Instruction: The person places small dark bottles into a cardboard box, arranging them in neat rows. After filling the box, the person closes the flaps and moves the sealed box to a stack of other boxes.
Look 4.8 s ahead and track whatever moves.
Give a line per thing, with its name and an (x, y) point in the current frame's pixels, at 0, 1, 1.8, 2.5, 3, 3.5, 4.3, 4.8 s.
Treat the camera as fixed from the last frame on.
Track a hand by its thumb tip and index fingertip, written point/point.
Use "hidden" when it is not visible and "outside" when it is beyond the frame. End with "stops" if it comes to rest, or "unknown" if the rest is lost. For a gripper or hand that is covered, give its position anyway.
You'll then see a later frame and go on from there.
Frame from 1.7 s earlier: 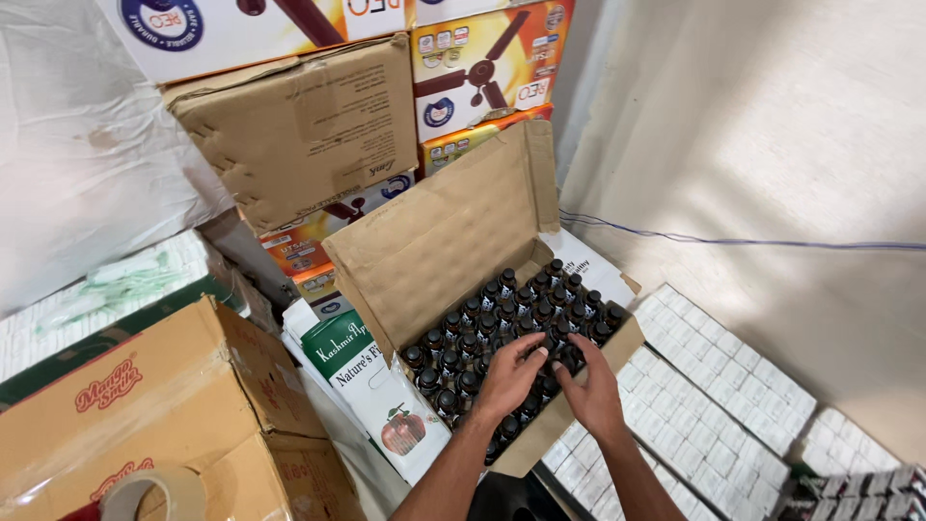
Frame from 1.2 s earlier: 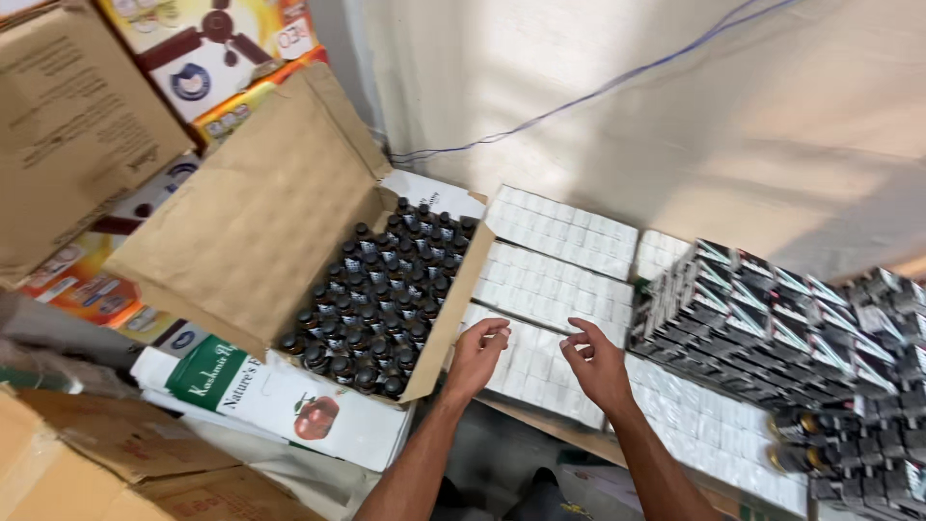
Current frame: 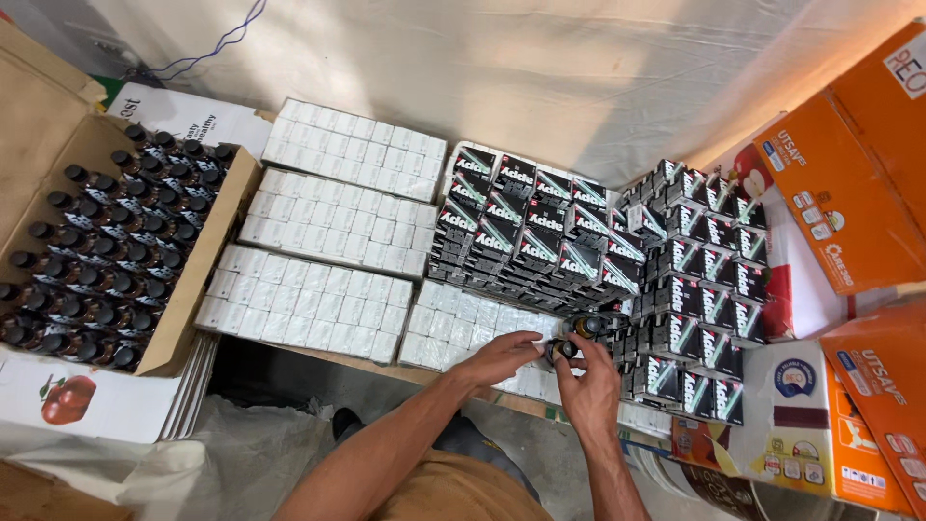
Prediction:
small dark bottle: (558, 350) (198, 245) (16, 133) (94, 156) (140, 139) stops
small dark bottle: (593, 327) (593, 327) (593, 327) (593, 327) (593, 327) (593, 327) (584, 328) (561, 332)
left hand: (543, 348)/(545, 338) (189, 240)/(218, 251) outside/(17, 151) (59, 186)/(73, 177) (135, 178)/(147, 173) (291, 229)/(309, 224) (546, 334)/(553, 319) (552, 348)/(557, 320)
right hand: (562, 357)/(569, 334) (215, 242)/(227, 215) (13, 129)/(22, 110) (60, 151)/(75, 144) (127, 146)/(126, 136) (348, 253)/(354, 245) (581, 341)/(598, 338) (554, 336)/(569, 323)

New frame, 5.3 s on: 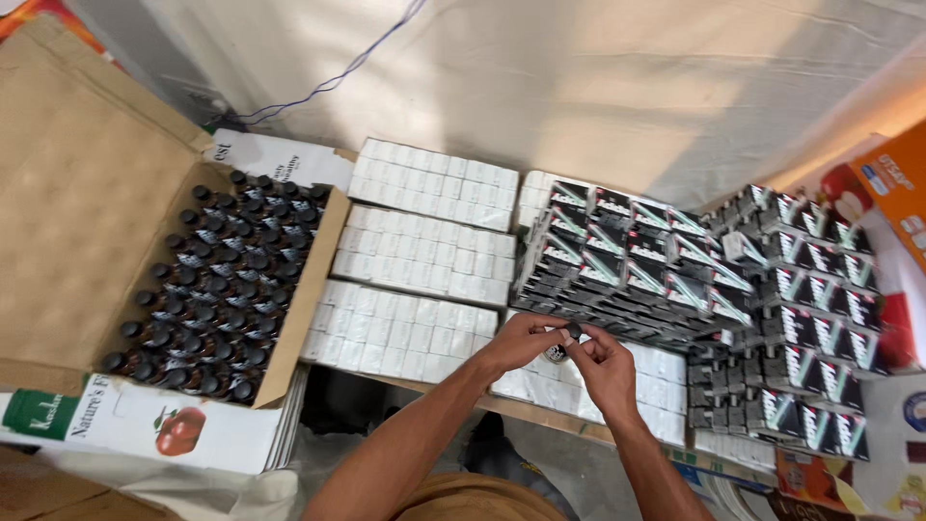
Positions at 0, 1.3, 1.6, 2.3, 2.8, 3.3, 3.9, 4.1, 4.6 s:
Appy Fizz cardboard box: (188, 275) (188, 275) (188, 275) (188, 275) (188, 275) (196, 269) (172, 267) (167, 269) (117, 262)
small dark bottle: (563, 343) (150, 145) (154, 144) (182, 165) (184, 171) stops
left hand: (571, 327)/(570, 316) (86, 145)/(138, 156) (96, 128)/(152, 148) (156, 157)/(165, 163) (65, 257)/(65, 246) (301, 324)/(287, 288) (229, 323)/(225, 302) (262, 330)/(242, 311) (124, 350)/(60, 356)
right hand: (566, 342)/(574, 330) (174, 149)/(172, 136) (184, 154)/(184, 142) (199, 160)/(201, 160) (142, 134)/(149, 129) (249, 227)/(246, 228) (267, 288)/(250, 261) (262, 332)/(230, 307) (172, 225)/(154, 192)

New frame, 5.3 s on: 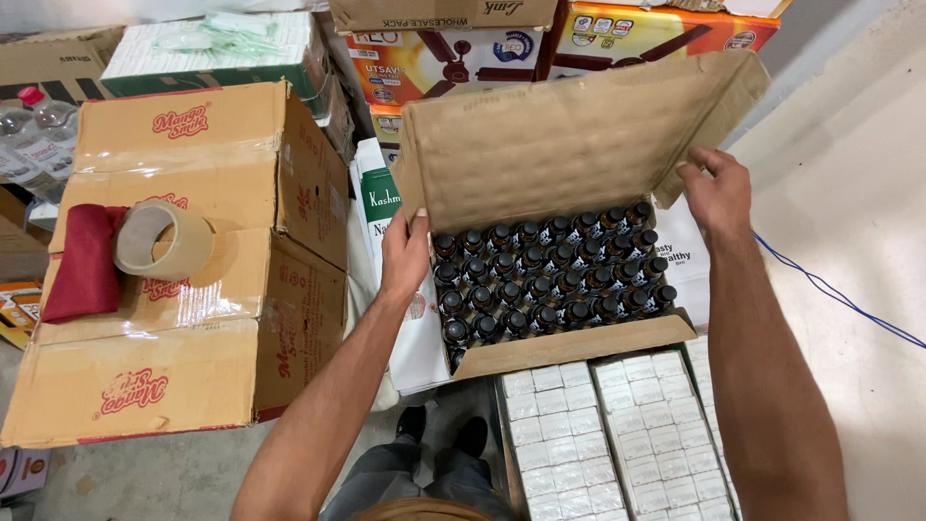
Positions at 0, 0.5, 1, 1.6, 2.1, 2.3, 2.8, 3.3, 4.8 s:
Appy Fizz cardboard box: (550, 249) (581, 289) (568, 290) (567, 284) (561, 284) (561, 287) (563, 284) (554, 286) (562, 278)
left hand: (421, 211)/(425, 197) (431, 311)/(438, 272) (495, 333)/(446, 293) (485, 342)/(507, 322) (494, 350)/(512, 342) (495, 351)/(514, 343) (493, 349)/(514, 343) (491, 331)/(449, 281) (479, 298)/(445, 269)
right hand: (679, 165)/(693, 147) (729, 312)/(726, 299) (684, 303)/(697, 295) (618, 380)/(624, 366) (550, 366)/(570, 367) (566, 356)/(569, 350) (582, 375)/(569, 360) (631, 299)/(665, 265) (649, 265)/(649, 258)

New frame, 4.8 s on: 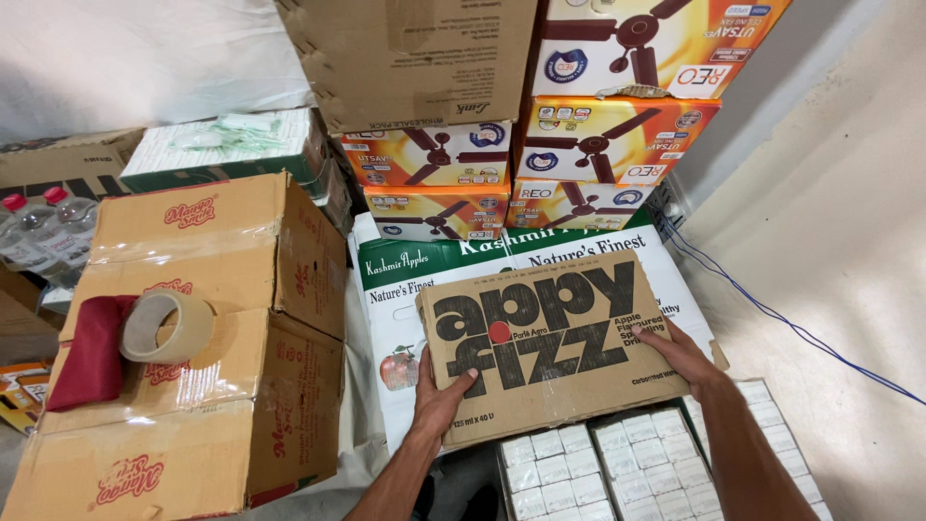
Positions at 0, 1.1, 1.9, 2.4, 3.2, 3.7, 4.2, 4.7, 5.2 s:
Appy Fizz cardboard box: (553, 344) (287, 383) outside outside outside outside outside outside outside
left hand: (472, 370)/(438, 341) outside/(31, 422) unknown
right hand: (635, 329)/(636, 320) (470, 348)/(473, 331) outside outside outside outside outside outside outside

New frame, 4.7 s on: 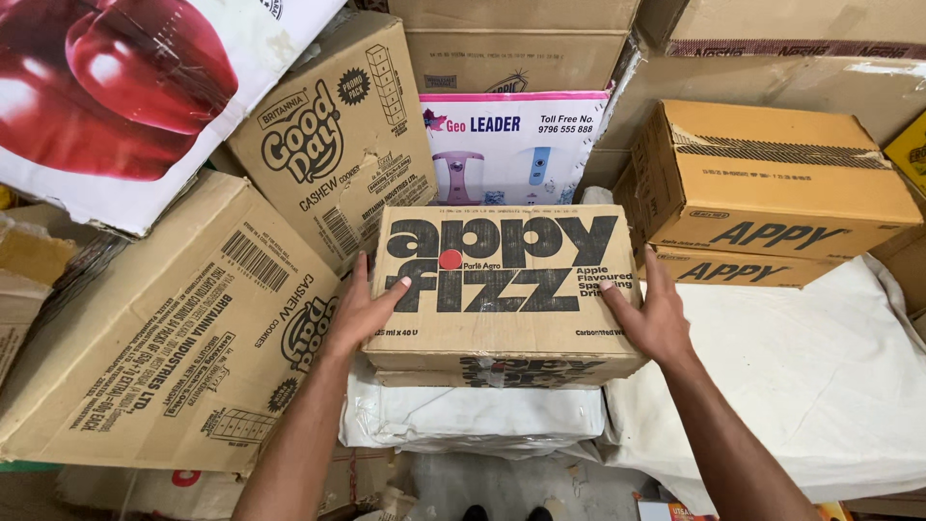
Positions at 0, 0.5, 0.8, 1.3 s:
left hand: (409, 281)/(363, 255) (475, 306)/(450, 271) (476, 312)/(455, 271) (545, 303)/(528, 251)
right hand: (605, 280)/(647, 248) (542, 315)/(551, 277) (544, 315)/(553, 277) (600, 306)/(601, 279)

